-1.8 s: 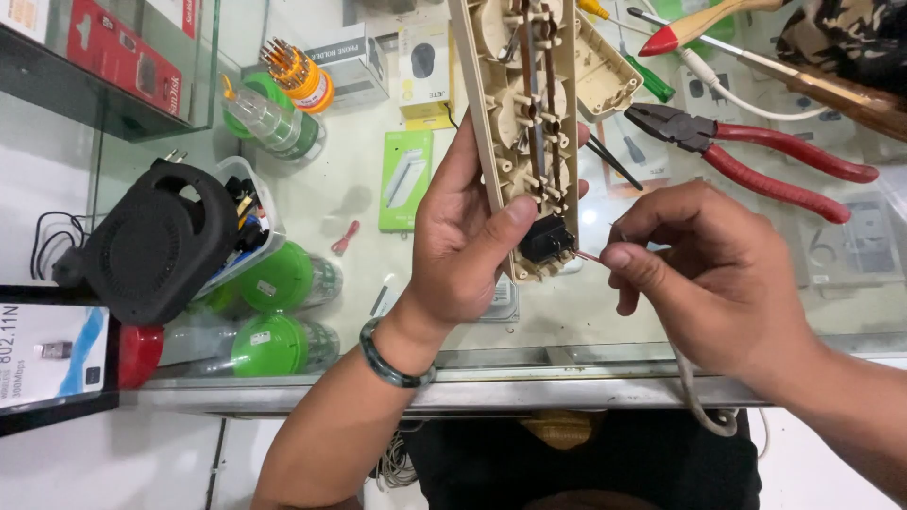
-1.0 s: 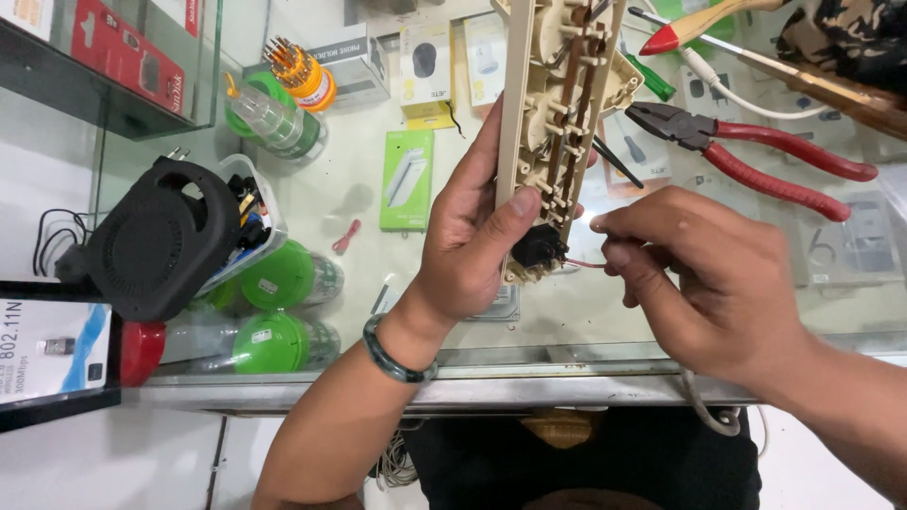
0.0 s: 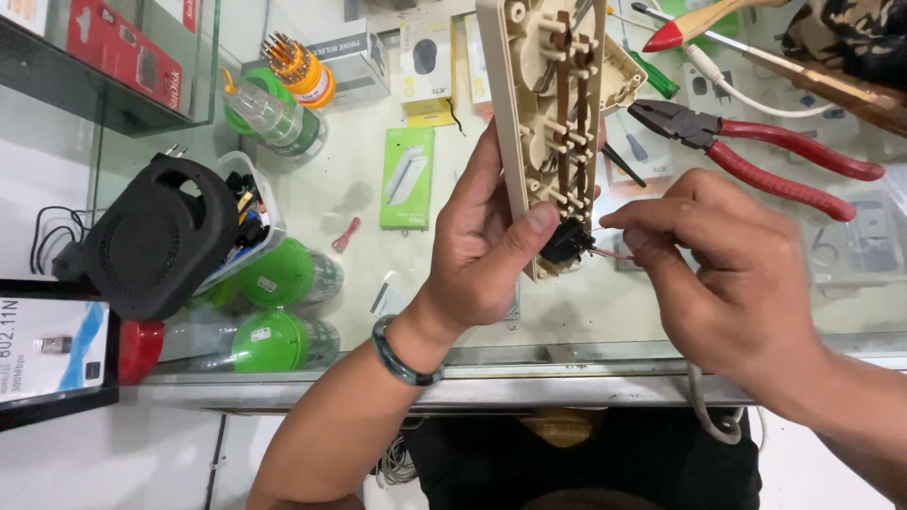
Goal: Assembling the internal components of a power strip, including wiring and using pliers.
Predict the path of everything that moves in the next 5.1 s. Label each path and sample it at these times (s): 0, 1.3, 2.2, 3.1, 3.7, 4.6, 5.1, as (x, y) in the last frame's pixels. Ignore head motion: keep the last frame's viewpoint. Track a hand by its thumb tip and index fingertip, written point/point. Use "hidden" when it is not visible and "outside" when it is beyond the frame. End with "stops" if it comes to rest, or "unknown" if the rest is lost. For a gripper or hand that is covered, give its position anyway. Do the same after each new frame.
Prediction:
beige open power strip body: (550, 120) (549, 128) (567, 119) (587, 126) (587, 133) (582, 137) (586, 141)
grey-white power cable with stripped wires: (694, 378) (697, 375) (697, 376) (700, 377) (702, 386) (706, 398) (707, 407)
left hand: (548, 210)/(529, 103) (552, 217)/(533, 109) (548, 194)/(496, 93) (563, 265)/(585, 159) (550, 268)/(580, 165) (555, 273)/(572, 168) (563, 273)/(578, 174)
right hand: (635, 228)/(612, 219) (634, 224)/(615, 221) (618, 237)/(601, 231) (609, 249)/(594, 245) (594, 256)/(606, 258) (592, 260)/(595, 264) (601, 261)/(592, 264)

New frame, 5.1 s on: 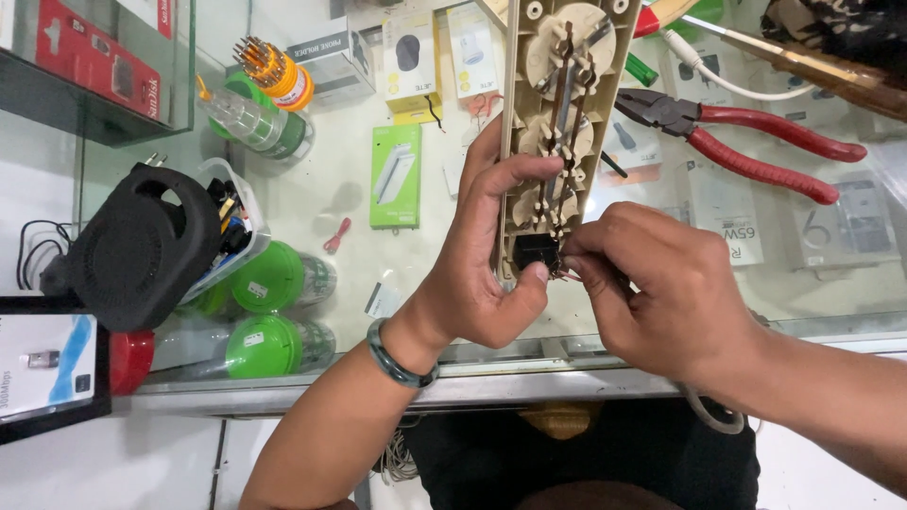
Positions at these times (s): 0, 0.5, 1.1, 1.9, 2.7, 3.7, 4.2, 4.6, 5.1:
beige open power strip body: (558, 130) (573, 130) (561, 129) (566, 139) (557, 161) (609, 155) (666, 215) (676, 201) (696, 240)
left hand: (542, 265)/(552, 165) (540, 269)/(563, 182) (554, 259)/(561, 192) (554, 270)/(556, 242) (544, 304)/(530, 301) (549, 290)/(561, 292) (566, 330)/(576, 322) (553, 299)/(600, 300) (543, 306)/(601, 316)
right hand: (582, 252)/(573, 255) (589, 254)/(576, 256) (594, 244)/(583, 246) (597, 255)/(588, 267) (586, 273)/(586, 290) (594, 267)/(584, 269) (598, 300)/(607, 267) (612, 298)/(606, 259) (602, 323)/(597, 264)

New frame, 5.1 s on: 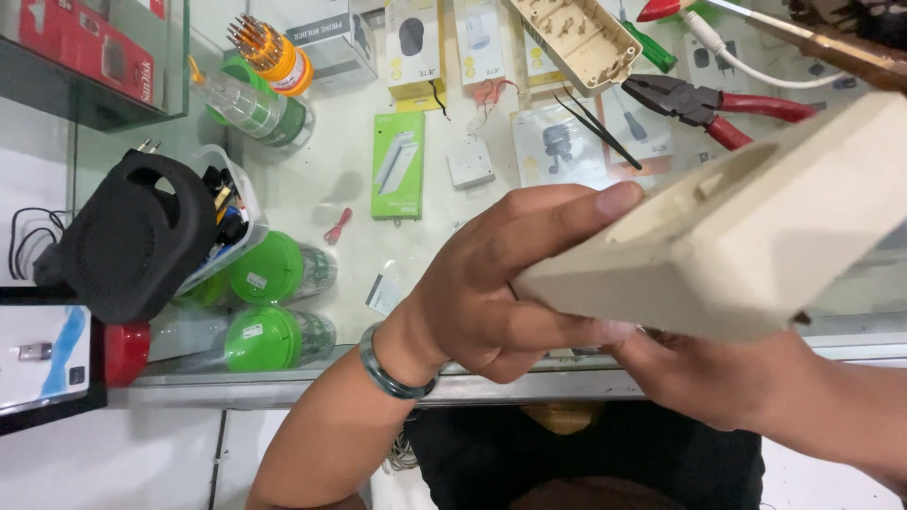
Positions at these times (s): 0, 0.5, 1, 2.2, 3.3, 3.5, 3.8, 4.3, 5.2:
beige open power strip body: (723, 248) (706, 299) (618, 132) (587, 127) (628, 170) (632, 170) (629, 168) (648, 175) (580, 120)
grey-white power cable with stripped wires: hidden hidden (696, 425) (663, 348) (674, 374) (677, 380) (678, 386) (672, 365) (672, 366)
left hand: (553, 314)/(616, 327) (555, 332)/(605, 347) (555, 261)/(600, 250) (535, 247)/(572, 153) (541, 268)/(600, 206) (541, 267)/(601, 203) (544, 275)/(588, 194) (542, 274)/(595, 197) (535, 243)/(574, 156)
right hand: (611, 326)/(606, 264) (658, 308)/(663, 288) (602, 265)/(614, 283) (561, 267)/(575, 245) (586, 253)/(612, 275) (602, 247)/(609, 275) (598, 256)/(609, 272) (586, 250)/(563, 260) (586, 251)/(590, 265)

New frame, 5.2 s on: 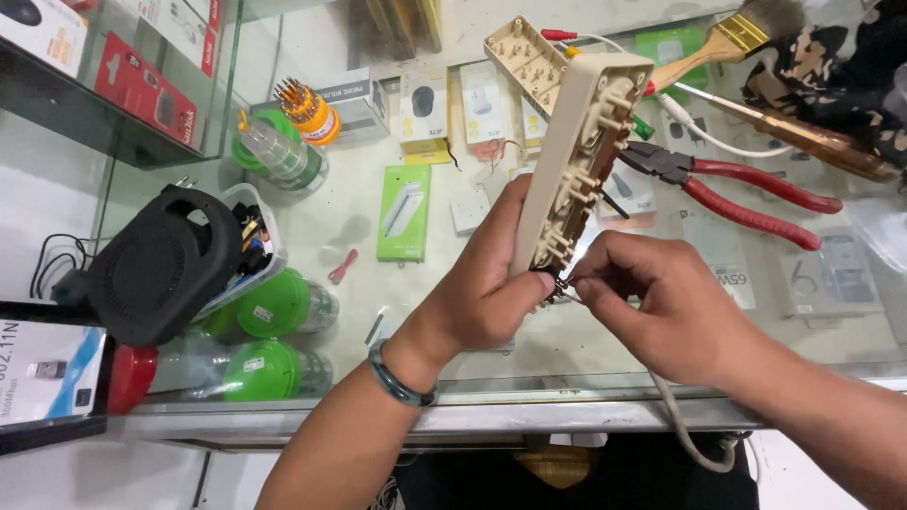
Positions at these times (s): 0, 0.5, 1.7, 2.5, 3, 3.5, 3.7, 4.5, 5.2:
beige open power strip body: (578, 170) (555, 197) (529, 144) (535, 155) (532, 135) outside outside (670, 13) (670, 96)
grey-white power cable with stripped wires: (663, 390) (661, 387) (666, 411) (658, 406) (647, 383) (863, 375) (824, 381) (761, 364) (705, 392)
left hand: (540, 271)/(573, 199) (563, 248)/(570, 184) (534, 191)/(525, 122) (524, 222)/(525, 118) (530, 216)/(533, 119) outside unknown
right hand: (583, 285)/(586, 297) (570, 303)/(576, 309) (569, 276)/(547, 270) (562, 266)/(545, 273) (605, 360)/(578, 319) (868, 461)/(802, 442) (804, 481)/(755, 467) (765, 459)/(725, 451) (717, 470)/(678, 453)

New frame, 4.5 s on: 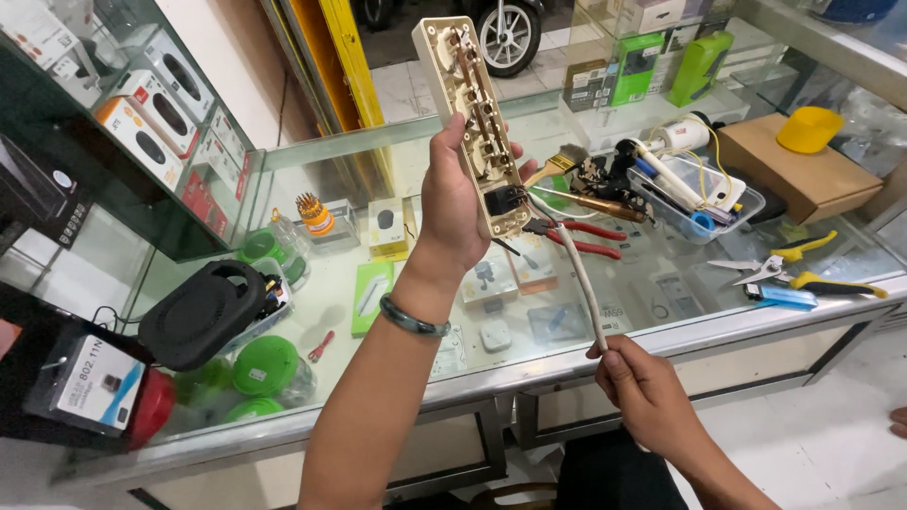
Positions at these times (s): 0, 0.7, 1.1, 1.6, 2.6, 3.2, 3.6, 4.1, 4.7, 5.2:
beige open power strip body: (473, 127) (471, 141) (471, 152) (431, 153) (419, 181) (440, 185) (454, 189) (455, 188) (446, 192) (452, 202)
grey-white power cable with stripped wires: (591, 300) (573, 330) (558, 337) (531, 326) (517, 306) (520, 306) (527, 309) (536, 314) (536, 306) (538, 305)
left hand: (456, 118)/(496, 127) (428, 128)/(502, 107) (427, 137)/(499, 116) (395, 136)/(450, 124) (386, 173)/(441, 159) (403, 184)/(470, 186) (426, 197)/(478, 198) (427, 198)/(476, 207) (410, 180)/(474, 192) (415, 181)/(468, 179)
right hand: (607, 353)/(592, 364) (590, 375)/(571, 379) (570, 386)/(557, 389) (613, 330)/(602, 329) (482, 244)/(485, 272) (481, 240)/(482, 254) (485, 250)/(497, 266) (492, 256)/(504, 262) (511, 229)/(486, 219) (512, 247)/(485, 204)

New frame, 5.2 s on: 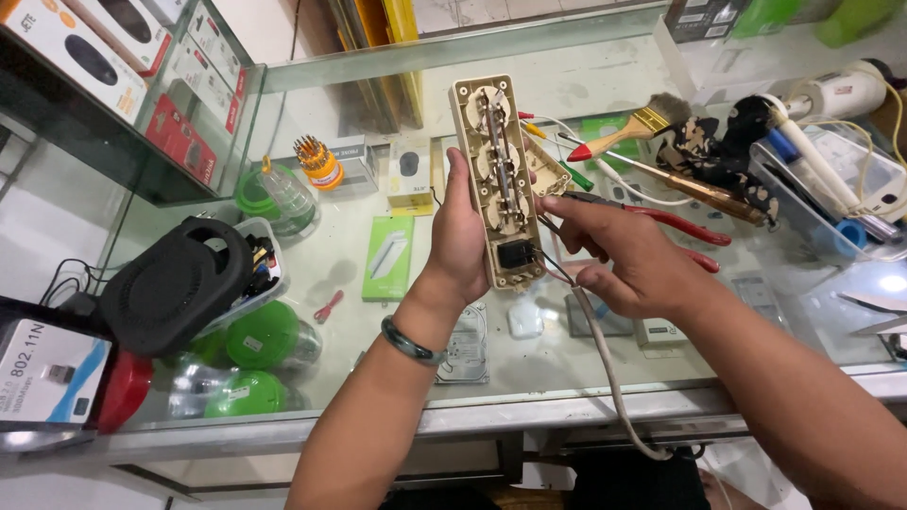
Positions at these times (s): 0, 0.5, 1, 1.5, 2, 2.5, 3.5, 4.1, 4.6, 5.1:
beige open power strip body: (497, 181) (498, 181) (498, 175) (475, 173) (471, 177) (462, 187) (438, 271) (462, 280) (488, 269) (499, 286)
grey-white power cable with stripped wires: (607, 363) (604, 361) (605, 360) (600, 366) (586, 376) (566, 395) (562, 439) (578, 432) (589, 410) (594, 405)
red-handled pliers: (652, 221) (652, 221) (652, 221) (652, 221) (634, 220) (750, 225) (539, 435) (547, 432) (561, 439) (580, 441)
left hand: (449, 149)/(523, 148) (447, 149)/(532, 175) (448, 158)/(529, 165) (421, 140)/(521, 139) (426, 144)/(517, 145) (413, 156)/(510, 152) (387, 332)/(515, 260) (419, 346)/(543, 274) (452, 348)/(562, 258) (467, 366)/(550, 234)
right hand: (581, 275)/(547, 196) (570, 278)/(527, 219) (578, 262)/(536, 214) (703, 153)/(696, 152) (623, 234)/(647, 231) (740, 241)/(709, 249) (553, 442)/(529, 449) (561, 447)/(520, 423) (556, 441)/(507, 434) (575, 442)/(545, 471)

